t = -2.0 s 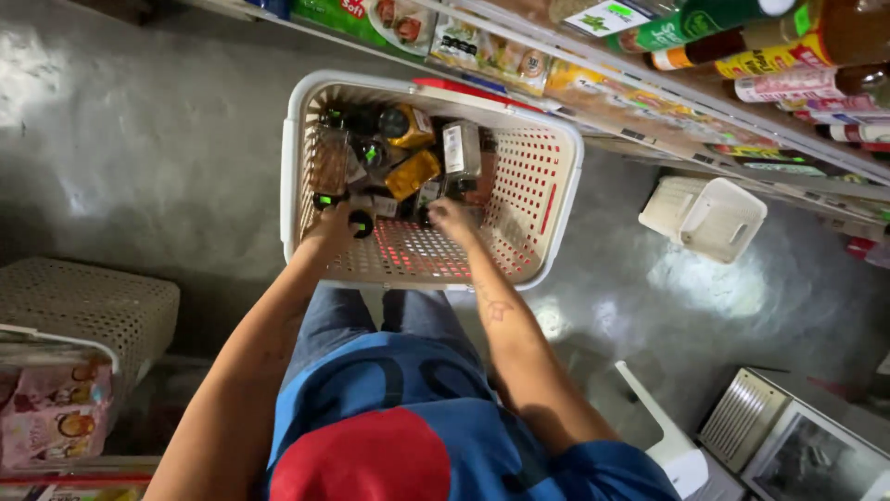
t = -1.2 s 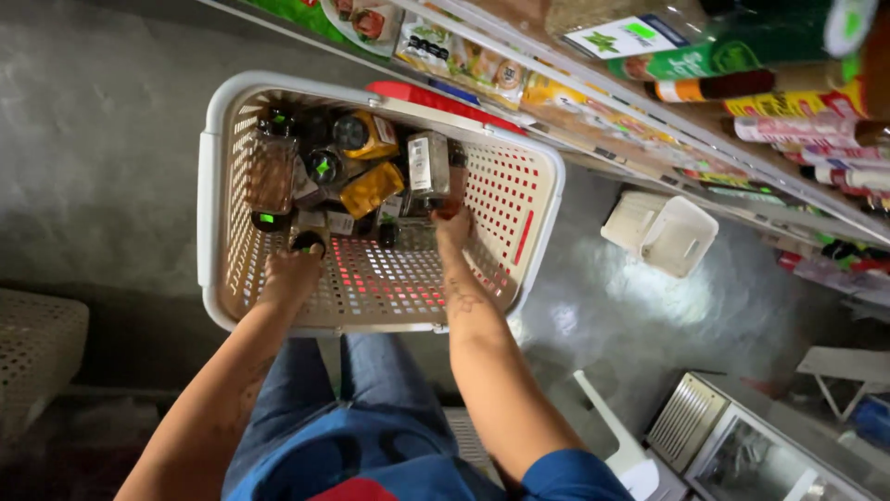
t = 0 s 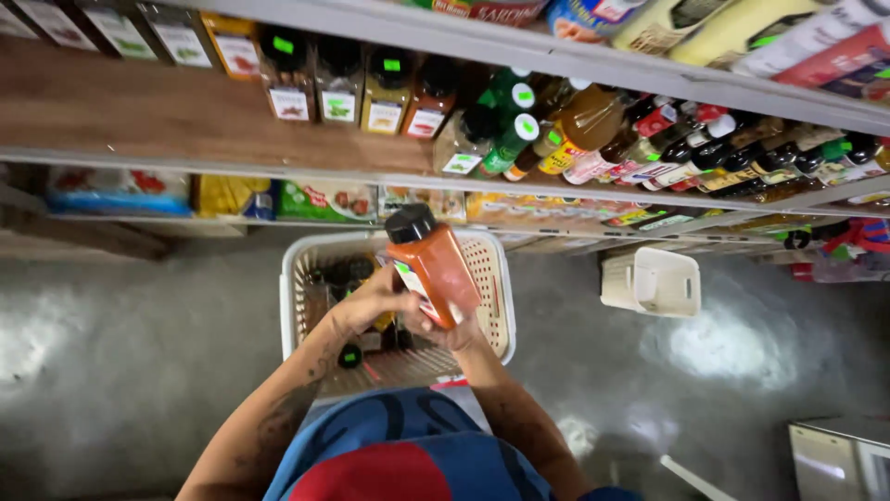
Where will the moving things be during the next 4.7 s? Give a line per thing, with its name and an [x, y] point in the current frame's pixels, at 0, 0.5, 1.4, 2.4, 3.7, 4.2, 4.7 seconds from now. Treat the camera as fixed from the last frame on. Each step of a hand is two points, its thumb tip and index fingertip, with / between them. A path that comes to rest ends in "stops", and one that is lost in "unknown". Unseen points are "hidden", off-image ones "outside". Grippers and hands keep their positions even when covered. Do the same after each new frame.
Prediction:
orange-red paprika jar with black lid: [432, 267] [427, 205] [434, 125] [425, 115] hidden hidden hidden
yellow lemon pepper jar with black lid: [350, 354] [350, 354] [350, 354] [350, 354] [350, 354] [350, 354] [357, 328]
left hand: [416, 299]/[426, 255] [421, 228]/[392, 185] [430, 164]/[403, 115] [423, 158]/[403, 121] [396, 166]/[380, 145] [359, 340]/[339, 319] [378, 329]/[339, 312]
right hand: [447, 264]/[408, 264] [430, 215]/[452, 159] [480, 143]/[481, 96] [428, 80]/[449, 38] [471, 136]/[483, 138] [432, 323]/[428, 308] [433, 341]/[427, 331]

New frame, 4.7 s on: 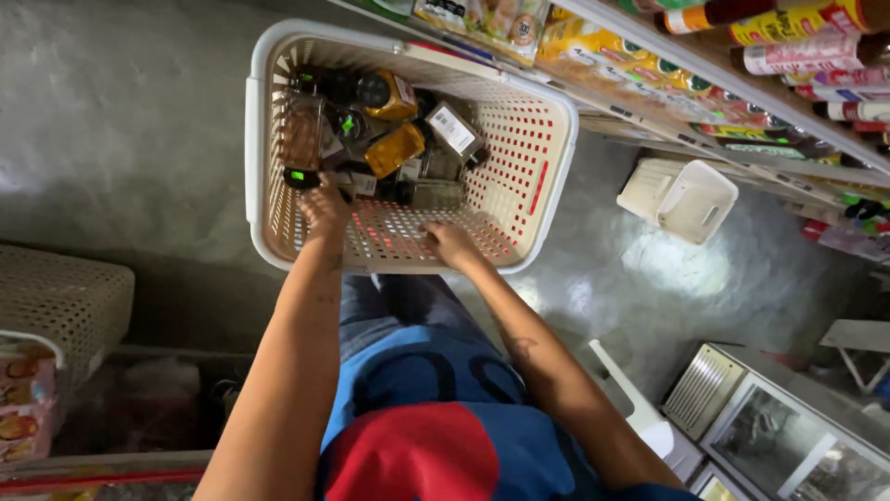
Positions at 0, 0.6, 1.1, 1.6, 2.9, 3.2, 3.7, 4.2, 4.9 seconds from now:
yellow lemon pepper jar with black lid: [338, 188] [389, 210] [444, 195] outside outside outside outside outside outside
left hand: [363, 204]/[320, 169] [369, 197]/[367, 193] [437, 188]/[415, 126] [489, 59]/outside outside outside outside outside outside
right hand: [425, 240]/[420, 226] [420, 241]/[425, 184] [430, 197]/[421, 157] [479, 54]/outside [570, 30]/outside [566, 38]/outside [569, 49]/outside [596, 30]/outside [570, 6]/outside

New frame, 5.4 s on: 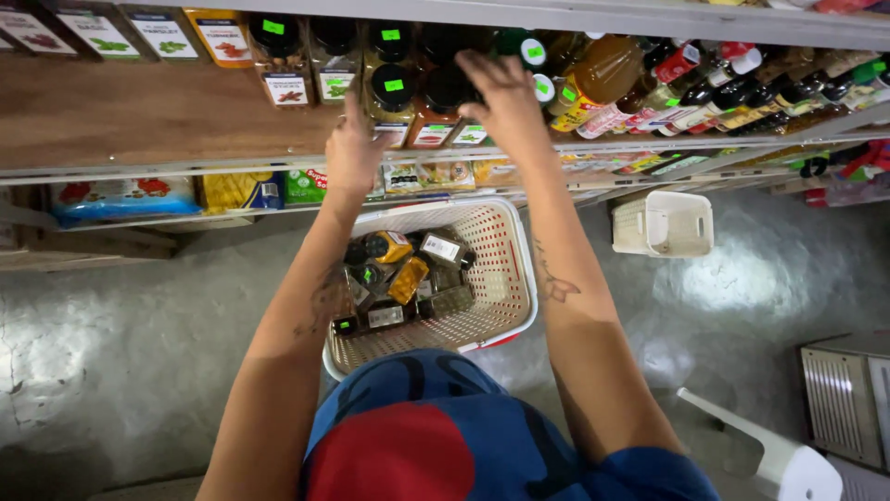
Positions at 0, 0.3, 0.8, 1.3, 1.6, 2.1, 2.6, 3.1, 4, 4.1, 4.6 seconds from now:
dried herb jar with white label and black lid: [446, 249] [446, 249] [446, 249] [446, 249] [446, 249] [446, 249] [446, 249] [452, 244] [452, 245] [457, 250] [433, 279]
left hand: [391, 137]/[348, 83] [394, 142]/[352, 94] [390, 138]/[352, 102] [394, 141]/[357, 105] [395, 150]/[359, 134] [365, 297]/[357, 287] [366, 310]/[363, 289] [362, 314]/[359, 299] [394, 322]/[400, 311] [402, 326]/[407, 308] [427, 309]/[421, 256]
right hand: [465, 114]/[464, 56] [485, 118]/[483, 61] [488, 121]/[481, 64] [434, 116]/[446, 67] [443, 116]/[458, 78] [487, 277]/[486, 264] [459, 302]/[463, 290] [463, 277]/[472, 249] [443, 269]/[467, 245] [449, 264]/[471, 248] [447, 276]/[446, 259]

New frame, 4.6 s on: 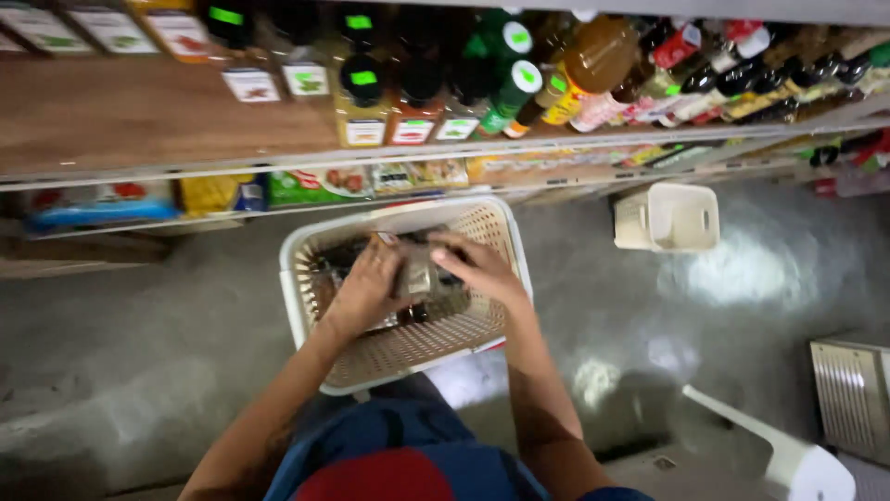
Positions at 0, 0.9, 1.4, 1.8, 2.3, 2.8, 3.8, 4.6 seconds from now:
dried herb jar with white label and black lid: [416, 267] [290, 87] [284, 82] stops
cinnamon sticks jar with black lid: [332, 283] [332, 283] [332, 283] [332, 283] [332, 283] [332, 283] [332, 283] [343, 263]
cinnamon sticks jar with black lid: [242, 58] [242, 58] [242, 58] [242, 58] [256, 52] [263, 51] hidden hidden
left hand: [414, 301]/[406, 242] [321, 136]/[273, 82] [319, 130]/[267, 82] [317, 133]/[267, 86] [255, 123]/[207, 63] [261, 123]/[214, 56] [384, 362]/[354, 349] [355, 253]/[339, 226]
right hand: [434, 264]/[434, 246] [308, 116]/[300, 41] [276, 17]/outside [281, 36]/outside [243, 34]/outside [249, 42]/outside [435, 328]/[438, 319] [451, 316]/[451, 311]

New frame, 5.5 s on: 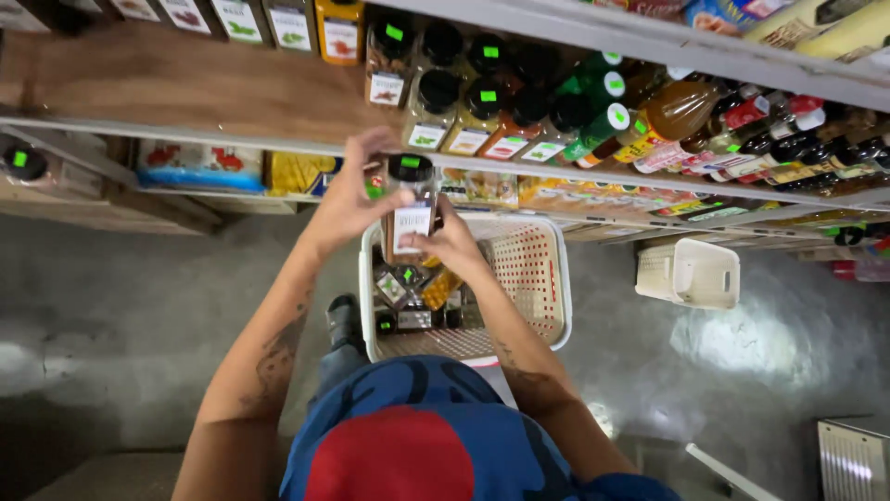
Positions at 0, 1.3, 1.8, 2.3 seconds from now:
dried herb jar with white label and black lid: [431, 111] [431, 111] [431, 111] [411, 114]
cinnamon sticks jar with black lid: [409, 209] [370, 109] stops
left hand: [412, 208]/[388, 144] [377, 151]/[351, 99] [376, 149]/[351, 102] [381, 151]/[346, 95]
right hand: [404, 242]/[418, 197] [378, 190]/[388, 144] [405, 175]/[408, 137] [421, 135]/[429, 98]

